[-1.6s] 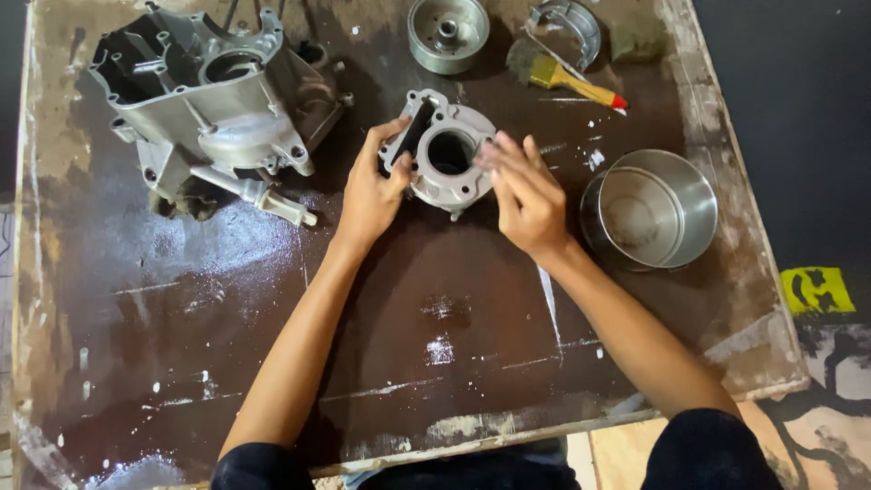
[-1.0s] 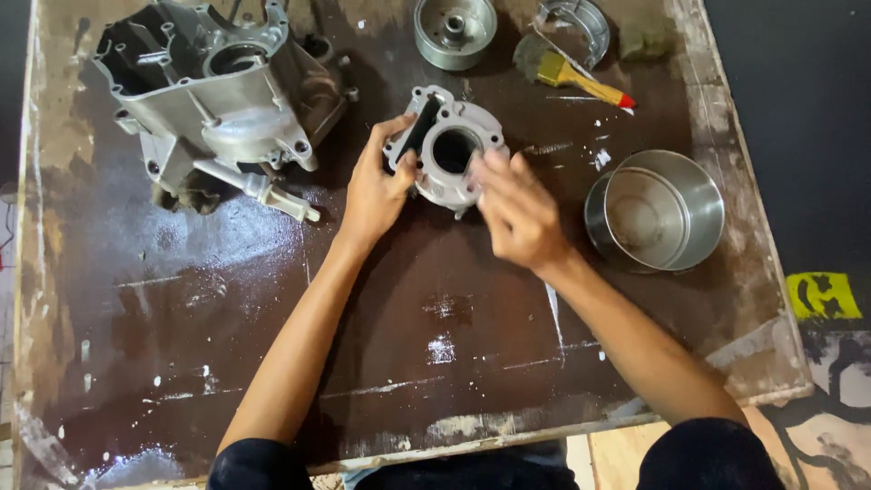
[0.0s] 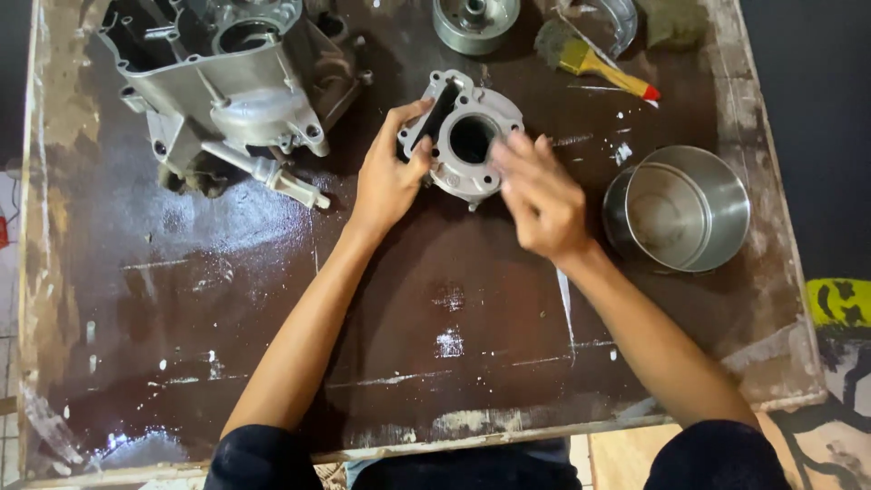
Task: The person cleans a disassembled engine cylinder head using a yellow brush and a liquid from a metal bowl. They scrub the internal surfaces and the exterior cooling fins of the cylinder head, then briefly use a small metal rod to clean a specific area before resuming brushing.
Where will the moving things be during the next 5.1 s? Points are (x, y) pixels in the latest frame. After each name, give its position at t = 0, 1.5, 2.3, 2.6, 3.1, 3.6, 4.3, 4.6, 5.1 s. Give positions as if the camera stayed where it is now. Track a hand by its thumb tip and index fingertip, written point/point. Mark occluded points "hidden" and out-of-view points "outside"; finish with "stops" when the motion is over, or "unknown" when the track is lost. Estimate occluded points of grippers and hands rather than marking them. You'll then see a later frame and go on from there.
yellow brush with red tip: (595, 64) (595, 64) (595, 64) (595, 64) (595, 64) (595, 64) (595, 64) (594, 61) (610, 37)
reddish-brown rod-like strip: hidden hidden hidden (491, 174) (484, 177) (586, 141) (692, 104) (687, 107) (680, 111)
left hand: (431, 135)/(422, 103) (438, 141)/(416, 109) (438, 158)/(401, 114) (440, 164)/(424, 104) (447, 171)/(422, 124) (455, 165)/(426, 128) (445, 163)/(421, 133) stops
right hand: (515, 169)/(504, 151) (513, 167)/(503, 151) (517, 165)/(509, 146) (514, 170)/(505, 156) (505, 174)/(493, 163) (531, 162)/(522, 141) (666, 96)/(680, 81) (606, 86)/(619, 65) (633, 48)/(635, 36)

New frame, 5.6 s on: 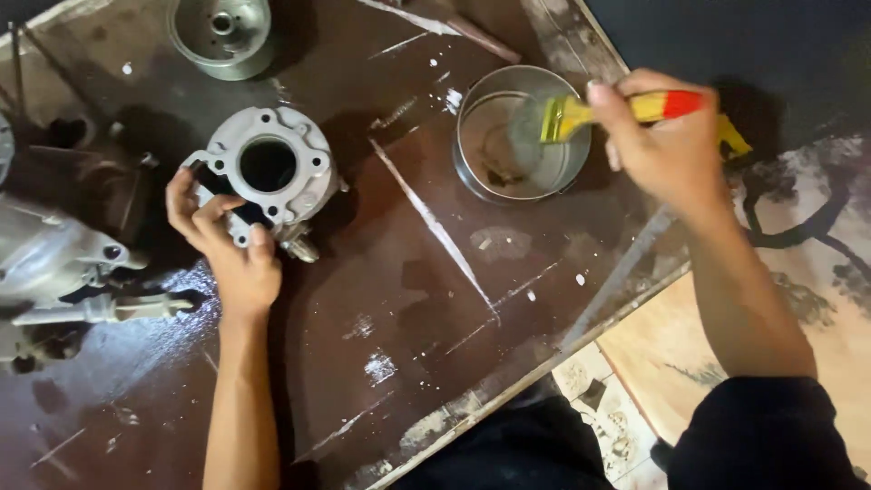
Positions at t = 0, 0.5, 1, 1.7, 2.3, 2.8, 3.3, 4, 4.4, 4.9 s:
silver engine cylinder head: (264, 171) (262, 176) (262, 178) (262, 167) (251, 157) (248, 158) (253, 159) (252, 159) (255, 161) (262, 158)
yellow brush with red tip: (599, 112) (498, 99) (334, 176) (400, 162) (388, 195) (386, 197) (383, 191) (382, 176) (376, 200) (389, 176)
left hand: (256, 227)/(236, 200) (297, 222)/(231, 195) (309, 224)/(238, 203) (301, 215)/(247, 212) (293, 210)/(230, 195) (287, 214)/(230, 201) (286, 216)/(230, 205) (279, 208)/(226, 193) (268, 199)/(163, 173) (249, 198)/(182, 156)
right hand: (594, 97)/(597, 112) (476, 75)/(498, 84) (312, 165)/(334, 176) (400, 169)/(416, 173) (399, 152)/(412, 155) (387, 175)/(404, 174) (367, 151)/(374, 129) (363, 176)/(350, 152) (363, 185)/(350, 164) (378, 173)/(364, 156)

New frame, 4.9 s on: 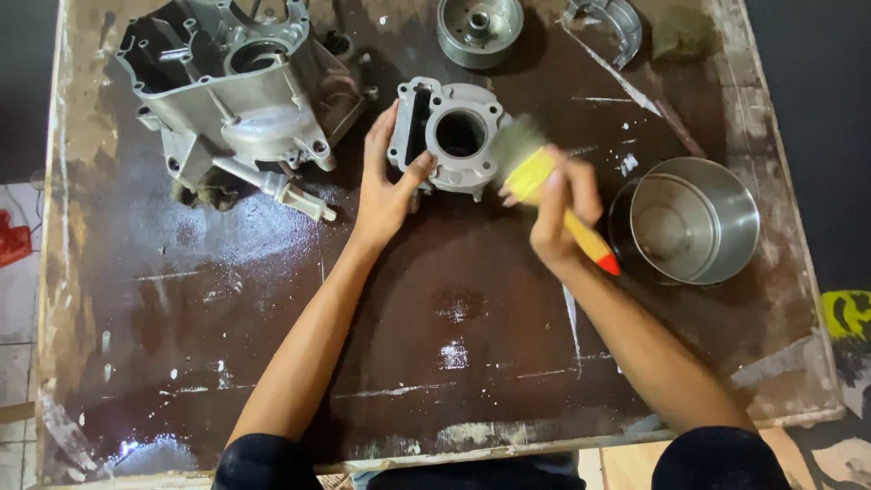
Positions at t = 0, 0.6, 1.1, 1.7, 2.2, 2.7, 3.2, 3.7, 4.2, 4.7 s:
yellow brush with red tip: (551, 193) (544, 206) (536, 223) (558, 193) (546, 195) (543, 204) (536, 218) (535, 218) (530, 230) (533, 224)
left hand: (426, 158)/(395, 104) (412, 150)/(397, 114) (401, 145)/(399, 122) (426, 160)/(405, 120) (423, 160)/(403, 120) (425, 159)/(403, 121) (427, 160)/(406, 123) (422, 156)/(401, 118) (415, 154)/(386, 141) (444, 170)/(407, 162)

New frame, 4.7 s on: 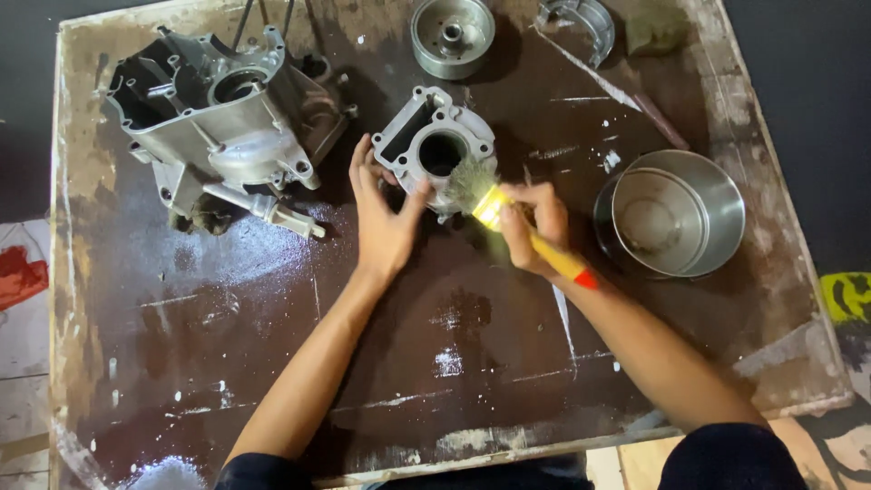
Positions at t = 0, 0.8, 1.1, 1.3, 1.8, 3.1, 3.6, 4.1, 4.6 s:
silver engine cylinder head: (435, 148) (429, 146) (425, 148) (423, 152) (426, 149) (427, 154) (434, 165) (438, 163) (422, 175)
yellow brush with red tip: (517, 225) (538, 188) (529, 199) (527, 194) (527, 192) (515, 214) (518, 220) (666, 205) (710, 164)
left hand: (425, 178)/(390, 173) (458, 209)/(367, 147) (415, 205)/(371, 137) (389, 198)/(373, 133) (396, 169)/(379, 131) (382, 165)/(371, 142) (381, 163)/(390, 145) (387, 165)/(391, 140) (379, 176)/(381, 150)
right hand: (519, 193)/(524, 176) (529, 181)/(532, 164) (523, 187)/(526, 171) (514, 189)/(518, 174) (511, 190)/(520, 175) (507, 198)/(514, 186) (515, 194)/(517, 183) (626, 174)/(627, 175) (663, 158)/(662, 157)

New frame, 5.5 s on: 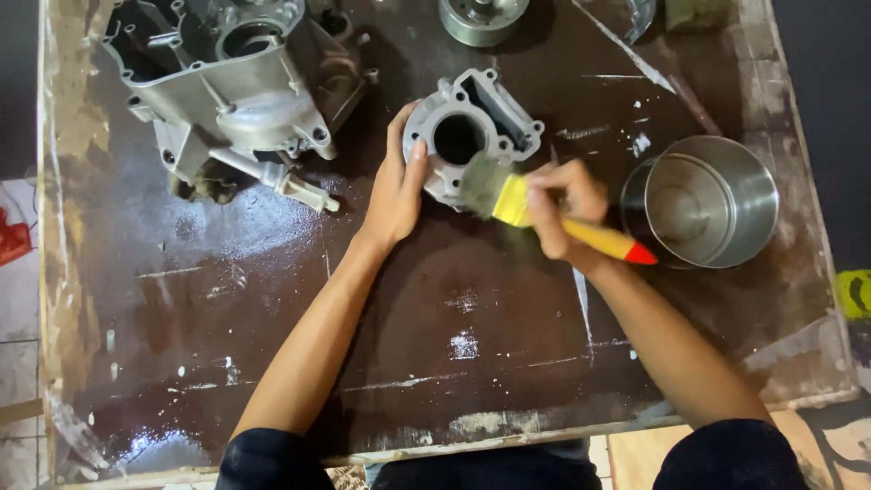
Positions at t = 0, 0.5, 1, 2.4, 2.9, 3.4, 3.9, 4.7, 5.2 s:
silver engine cylinder head: (467, 137) (465, 127) stops
yellow brush with red tip: (547, 215) (549, 200) (551, 197) (555, 182) (525, 147) (518, 95) (543, 104) (573, 192) (533, 217)
left hand: (421, 141)/(414, 103) (475, 203)/(416, 114) (472, 205)/(418, 117) (456, 197)/(404, 93) (455, 201)/(401, 88) (457, 203)/(404, 92) (460, 200)/(404, 88) stops
right hand: (546, 175)/(552, 172) (555, 168)/(560, 161) (547, 172)/(554, 165) (537, 165)/(545, 158) (490, 133)/(500, 125) (468, 89)/(470, 70) (504, 93)/(497, 79) (567, 157)/(580, 152) (528, 189)/(541, 183)

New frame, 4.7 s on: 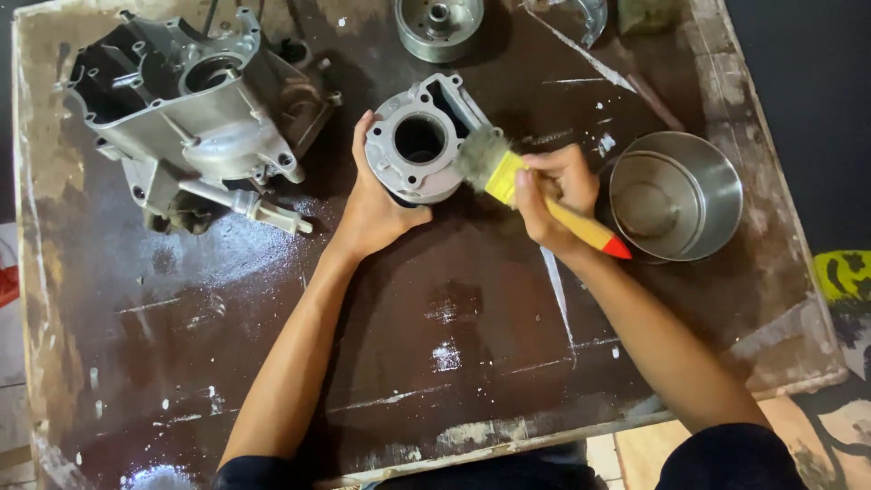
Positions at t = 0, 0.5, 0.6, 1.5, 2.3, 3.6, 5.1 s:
yellow brush with red tip: (538, 195) (502, 222) (516, 199) (489, 228) (503, 223) (544, 189) (502, 214)
left hand: (429, 209)/(363, 108) (436, 211)/(365, 109) (430, 210)/(366, 108) (436, 213)/(364, 110) (433, 211)/(361, 111) (402, 184)/(379, 114) (441, 203)/(388, 128)
right hand: (529, 162)/(541, 156) (495, 195)/(507, 189) (497, 192)/(510, 183) (488, 200)/(490, 183) (499, 197)/(501, 188) (538, 173)/(549, 167) (508, 181)/(518, 176)

